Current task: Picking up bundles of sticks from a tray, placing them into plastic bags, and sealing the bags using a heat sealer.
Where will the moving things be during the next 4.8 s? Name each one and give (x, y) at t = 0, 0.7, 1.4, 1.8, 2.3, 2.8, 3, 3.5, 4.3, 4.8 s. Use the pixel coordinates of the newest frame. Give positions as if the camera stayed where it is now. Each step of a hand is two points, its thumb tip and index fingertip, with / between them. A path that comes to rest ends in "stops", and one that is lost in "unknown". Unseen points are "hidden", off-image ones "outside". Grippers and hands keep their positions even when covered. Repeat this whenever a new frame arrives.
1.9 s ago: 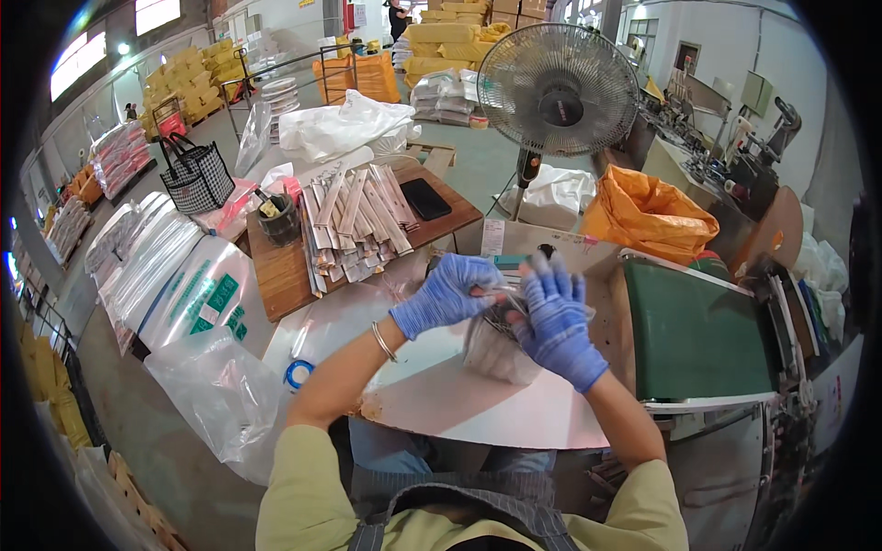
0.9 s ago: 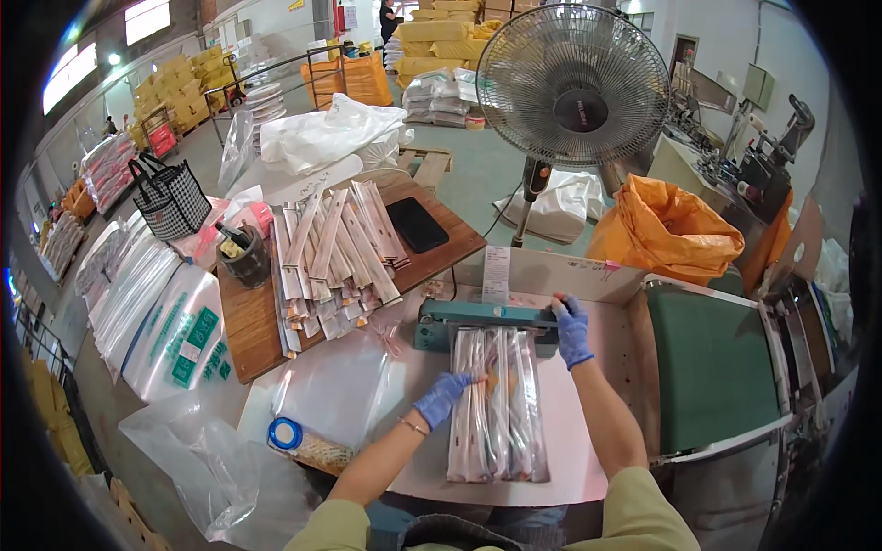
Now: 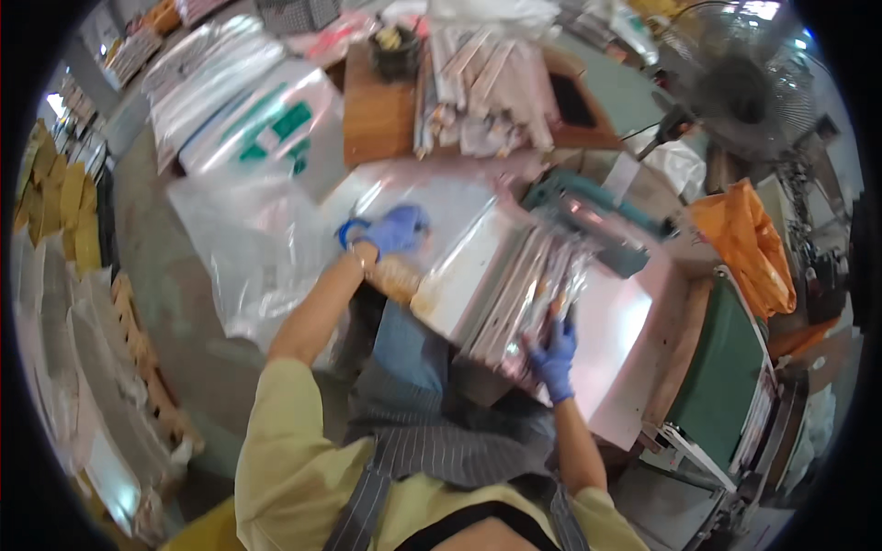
clear bag filled with wrapped sticks: (529, 300) (495, 290) stops
clear plastic bag: (427, 220) (459, 227) (463, 232) (453, 222) (488, 226) stops
bundle of wrapped sticks: hidden (765, 408) (765, 408) (765, 408) (765, 408) (765, 408) (765, 408) (765, 408) (765, 408) (688, 372)
left hand: (423, 245)/(424, 237) (450, 202)/(443, 205) (453, 227)/(460, 194) (446, 269)/(456, 254) (532, 325)/(556, 287) unknown
right hand: (525, 333)/(557, 302) (506, 248)/(510, 244) (498, 280)/(509, 278) (553, 260)/(569, 254) (603, 412)/(618, 408) (601, 407)/(620, 402) (602, 407)/(620, 403) (604, 410)/(622, 404) (685, 407)/(703, 391) (751, 423)/(747, 428)

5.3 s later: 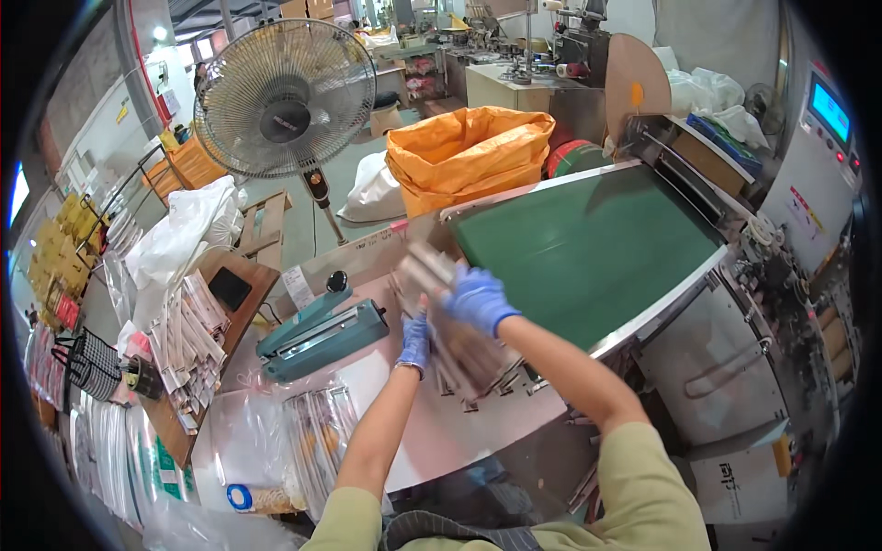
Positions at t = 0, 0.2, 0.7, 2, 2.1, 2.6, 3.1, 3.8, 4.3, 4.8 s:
clear plastic bag: (256, 434) (256, 434) (256, 434) (240, 454) (246, 444) (293, 416) (388, 417) (377, 410) (401, 498) (335, 455)
bundle of wrapped sticks: (462, 331) (439, 351) (399, 354) outside outside (353, 525) (380, 443) (368, 443) (400, 505) (278, 508)
left hand: (428, 301)/(413, 310) (425, 319)/(395, 327) (405, 380)/(389, 345) (292, 468)/(283, 461) (274, 458)/(268, 444) (343, 471)/(352, 462) (379, 427)/(389, 426) (386, 410)/(381, 401) outside (283, 400)/(288, 402)
right hand: (451, 288)/(476, 263) (455, 295)/(477, 291) (408, 370)/(413, 329) (321, 472)/(319, 474) (310, 476)/(308, 477) (353, 443)/(328, 429) (422, 418)/(405, 416) (424, 467)/(429, 445) (468, 541)/(473, 533) (355, 402)/(330, 377)

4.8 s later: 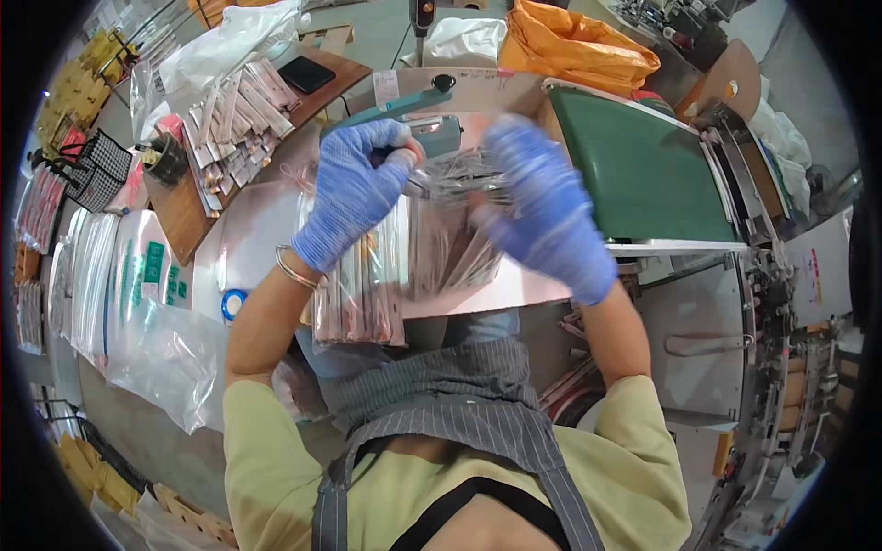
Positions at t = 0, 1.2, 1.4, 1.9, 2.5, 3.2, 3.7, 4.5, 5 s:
clear bag filled with wrapped sticks: (358, 269) (358, 269) (358, 269) (364, 234) (363, 272) (155, 393) (198, 422) hidden hidden
teal heat sealer lever: (389, 109) (380, 126) (387, 128) (386, 118) stops
clear plastic bag: (455, 227) (379, 235) (385, 236) (318, 262) (333, 241) (158, 378) (200, 423) hidden hidden
bundle of wrapped sticks: (455, 241) (378, 237) (384, 239) (320, 266) (337, 251) (163, 383) (204, 424) hidden hidden
large translucent plastic sack: (165, 365) (165, 365) (165, 365) (165, 365) (165, 365) (195, 441) (212, 426) (213, 419) (191, 386)
left hand: (411, 154)/(416, 157) (362, 200)/(359, 193) (366, 200)/(364, 192) (281, 236)/(299, 226) (334, 336)/(282, 264) (187, 466)/(171, 455) (162, 433)/(156, 415) (141, 401)/(141, 401) (296, 332)/(283, 317)
right hand: (498, 174)/(493, 137) (421, 107)/(421, 101) (428, 107)/(428, 101) (353, 273)/(379, 237) (395, 300)/(406, 232) (198, 405)/(169, 331) (228, 415)/(199, 382) (275, 390)/(268, 390) (324, 304)/(317, 293)

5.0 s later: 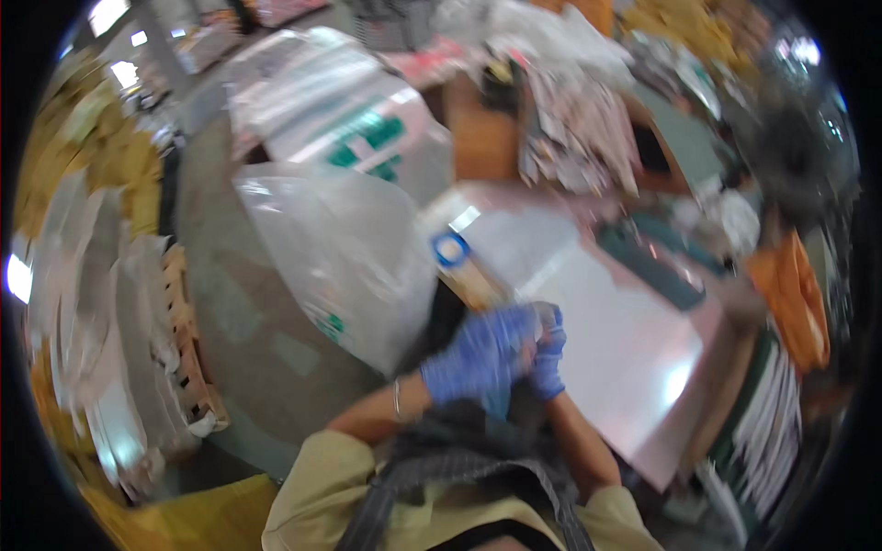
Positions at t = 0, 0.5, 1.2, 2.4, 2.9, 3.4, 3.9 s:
clear plastic bag: (517, 241) (523, 246) (544, 255) (538, 250) stops
left hand: (527, 339)/(531, 321) (525, 270)/(519, 265) (540, 253)/(537, 247) (557, 358)/(557, 348) (556, 354)/(558, 347) (552, 355)/(553, 347) (647, 351)/(651, 322)
right hand: (531, 329)/(535, 317) (605, 411)/(613, 405) (580, 299)/(580, 304) (615, 413)/(628, 406) (620, 412)/(625, 412) (615, 412)/(622, 410) (698, 401)/(720, 384)

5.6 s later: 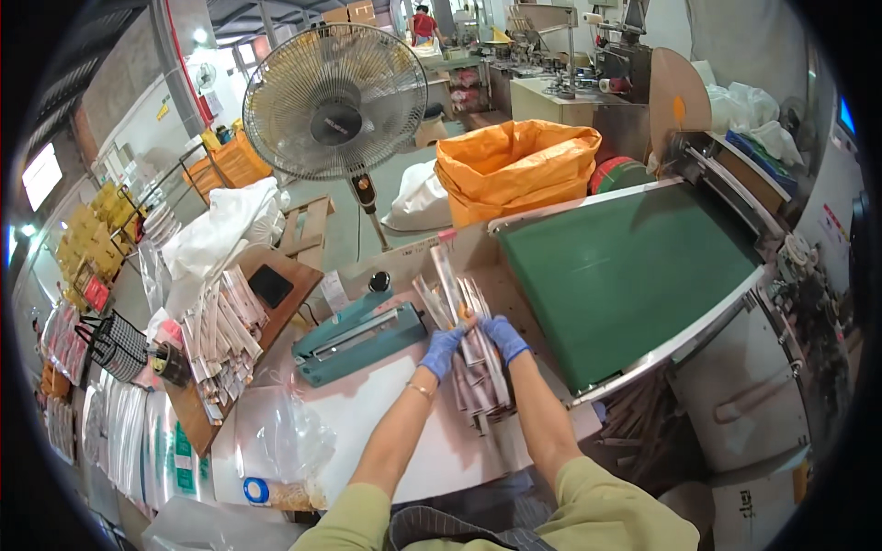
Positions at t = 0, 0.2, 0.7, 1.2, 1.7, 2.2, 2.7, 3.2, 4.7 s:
clear plastic bag: (283, 434) (283, 434) (283, 434) (283, 434) (283, 434) (278, 432) (330, 445) (423, 494) (399, 404)
bundle of wrapped sticks: (469, 344) (461, 462) (370, 385) (388, 401) (394, 518) (377, 535) (392, 521) (419, 508) (395, 413)
left hand: (475, 322)/(467, 318) (463, 461)/(460, 441) (406, 460)/(389, 399) (402, 426)/(355, 349) (372, 476)/(404, 458) (295, 461)/(290, 445) (372, 477)/(372, 465) (400, 497)/(410, 494) (410, 399)/(397, 356)
right hand: (474, 316)/(487, 321) (472, 454)/(471, 444) (412, 454)/(422, 354) (409, 432)/(408, 346) (370, 452)/(351, 443) (346, 474)/(342, 481) (334, 451)/(330, 412) (453, 484)/(438, 492) (375, 324)/(374, 306)

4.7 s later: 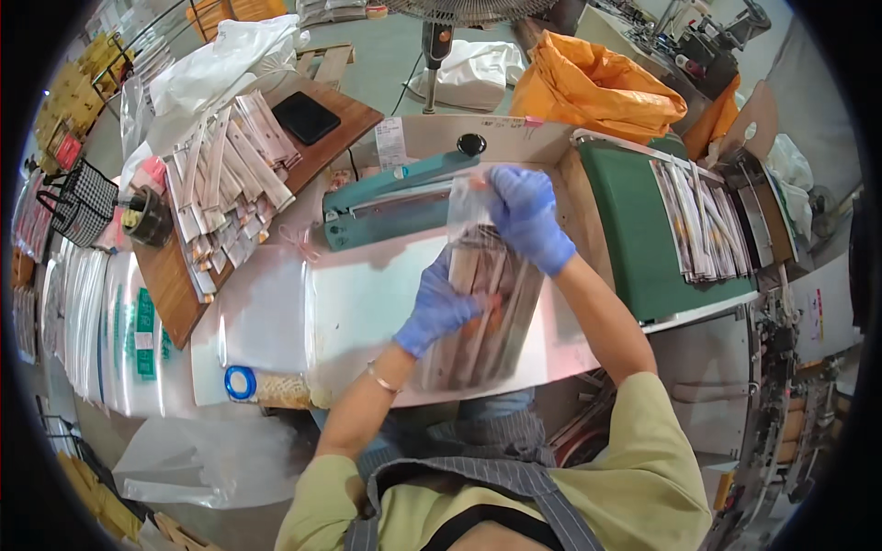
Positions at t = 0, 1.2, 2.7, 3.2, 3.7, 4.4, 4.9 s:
clear plastic bag: (480, 303) (402, 308) (398, 332) stops
bundle of wrapped sticks: (480, 314) (404, 312) (398, 337) stops
clear plastic bag: (265, 310) (266, 316) (276, 310) (291, 315) stops
bundle of wrapped sticks: (699, 220) (699, 220) (699, 220) (699, 220) (639, 230) (551, 250) (526, 284)
left hand: (506, 303)/(493, 247) (283, 330)/(278, 326) (326, 341)/(314, 292) (420, 353)/(416, 316) (499, 258)/(483, 231) (491, 201)/(484, 193) (522, 246)/(502, 230)
right hand: (481, 203)/(486, 181) (425, 267)/(420, 250) (330, 325)/(326, 286) (488, 273)/(492, 266) (715, 224)/(725, 222) (546, 194)/(565, 179) (526, 229)/(518, 239)

